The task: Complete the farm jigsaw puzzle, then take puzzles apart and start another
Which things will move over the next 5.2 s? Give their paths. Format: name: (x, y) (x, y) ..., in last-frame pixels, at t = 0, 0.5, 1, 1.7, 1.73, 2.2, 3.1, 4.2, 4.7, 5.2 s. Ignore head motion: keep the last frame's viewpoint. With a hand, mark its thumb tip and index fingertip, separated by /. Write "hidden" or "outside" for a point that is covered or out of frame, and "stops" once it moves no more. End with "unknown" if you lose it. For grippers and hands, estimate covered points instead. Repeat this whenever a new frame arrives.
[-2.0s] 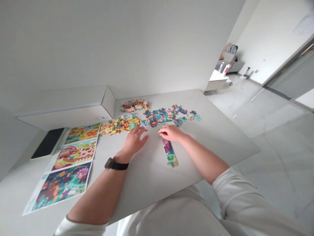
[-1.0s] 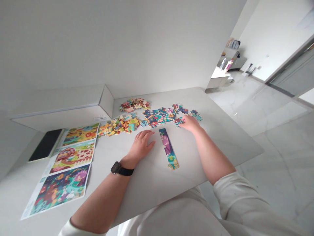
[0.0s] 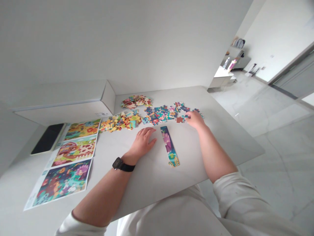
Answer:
left hand: (155, 139)/(156, 131) (155, 138)/(156, 131) (155, 139)/(156, 131) (155, 139)/(157, 131) (155, 139)/(157, 131) (155, 139)/(157, 131) (151, 135)/(153, 129) (152, 130)/(149, 125) (151, 130)/(147, 125) (146, 126)/(146, 123)
right hand: (186, 118)/(185, 115) (182, 120)/(180, 117) (178, 119)/(176, 115) (175, 122)/(173, 118) (176, 121)/(174, 117) (177, 120)/(176, 117) (168, 112)/(168, 109) (159, 127)/(161, 125) (157, 129)/(159, 127) (158, 128)/(161, 125)

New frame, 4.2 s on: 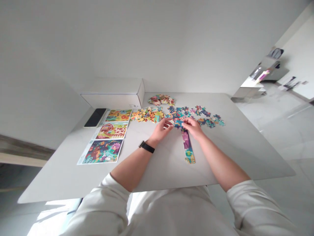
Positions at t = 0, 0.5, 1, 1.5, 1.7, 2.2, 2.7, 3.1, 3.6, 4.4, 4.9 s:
left hand: (174, 126)/(172, 121) (173, 125)/(169, 120) (170, 122)/(169, 119) (173, 130)/(175, 123) (173, 129)/(175, 124) (174, 130)/(177, 127) (174, 131)/(177, 129) (173, 131)/(176, 128) (174, 133)/(177, 132) (174, 133)/(177, 130) (167, 125)/(171, 120)
right hand: (181, 124)/(182, 123) (179, 125)/(180, 124) (180, 124)/(182, 123) (180, 125)/(181, 122) (183, 122)/(182, 121) (188, 125)/(184, 125) (188, 126)/(183, 126) (185, 129)/(182, 129) (183, 135)/(181, 133) (181, 136)/(180, 130) (197, 115)/(196, 112)

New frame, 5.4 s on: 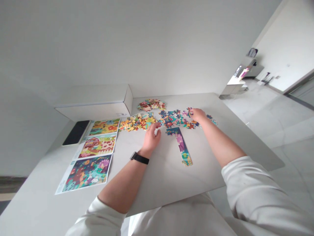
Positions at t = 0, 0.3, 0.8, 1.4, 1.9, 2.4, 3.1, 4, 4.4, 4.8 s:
dark blue puzzle piece with orange spots: hidden hidden (182, 112) (169, 129) (167, 129) (168, 128) (163, 130) (165, 132) stops
left hand: (158, 131)/(160, 125) (158, 131)/(161, 125) (162, 130)/(162, 125) (166, 132)/(163, 127) (165, 131)/(161, 128) (166, 133)/(163, 126) (162, 135)/(164, 129) (163, 137)/(168, 135) stops
right hand: (191, 116)/(189, 112) (191, 117)/(189, 112) (180, 115)/(181, 113) (170, 131)/(169, 127) (169, 132)/(170, 129) (170, 130)/(171, 128) (173, 126)/(173, 125) (173, 128)/(171, 127) (174, 128)/(171, 127) (180, 134)/(178, 130)

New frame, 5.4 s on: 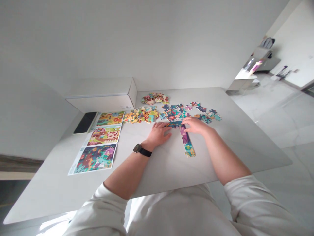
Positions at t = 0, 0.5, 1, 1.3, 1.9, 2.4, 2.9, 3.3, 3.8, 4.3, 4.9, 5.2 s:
left hand: (170, 134)/(172, 128) (169, 130)/(171, 124) (163, 125)/(164, 118) (162, 124)/(162, 117) (156, 120)/(151, 111) (154, 118)/(150, 112) (156, 118)/(154, 113) (157, 118)/(154, 113) (158, 118)/(155, 113) stops
right hand: (184, 130)/(180, 126) (179, 123)/(178, 124) (171, 130)/(165, 129) (171, 131)/(166, 129) (180, 119)/(175, 119) (164, 118)/(163, 116) (174, 117)/(171, 114) (185, 113)/(182, 111) (175, 115)/(172, 112) (170, 116)/(168, 115) (174, 116)/(170, 114) (175, 110)/(171, 109)

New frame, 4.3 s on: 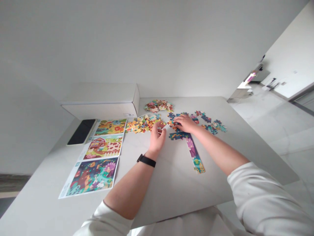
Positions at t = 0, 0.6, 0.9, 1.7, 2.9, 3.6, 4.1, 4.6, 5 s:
navy edge puzzle piece: hidden hidden hidden (176, 116) (173, 132) (174, 132) (169, 132) (166, 137) (166, 137)
left hand: (164, 129)/(162, 123) (164, 130)/(162, 123) (165, 130)/(163, 123) (164, 131)/(163, 123) (167, 132)/(166, 128) (168, 135)/(168, 127) (166, 138)/(168, 132) (164, 141)/(168, 137) (164, 141)/(167, 137)
right hand: (175, 125)/(172, 123) (178, 125)/(175, 122) (180, 119)/(176, 117) (177, 119)/(174, 115) (176, 132)/(176, 130) (177, 129)/(177, 130) stops

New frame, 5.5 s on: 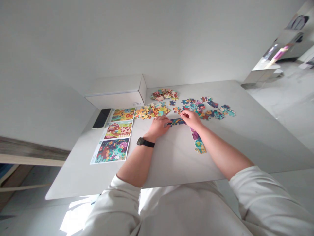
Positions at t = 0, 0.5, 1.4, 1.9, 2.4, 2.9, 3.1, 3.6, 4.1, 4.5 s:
purple-blue puzzle piece: hidden hidden hidden hidden (186, 103) (183, 108) (179, 115) (177, 117) (177, 119) (169, 121)
left hand: (169, 125)/(172, 123) (164, 123)/(166, 119) (166, 123)/(170, 120) (168, 122)/(170, 119) (166, 119)/(167, 112) (167, 120)/(170, 115) (164, 119)/(167, 114) (162, 124)/(164, 123) (173, 124)/(174, 118) (166, 124)/(169, 120)
right hand: (180, 115)/(180, 117) (180, 115)/(179, 115) (193, 104)/(189, 102) (196, 102)/(195, 99) (188, 105)/(187, 101) (185, 107)/(185, 106) (182, 114)/(182, 113) (179, 115)/(180, 114) (175, 116)/(175, 115) (180, 114)/(179, 114)

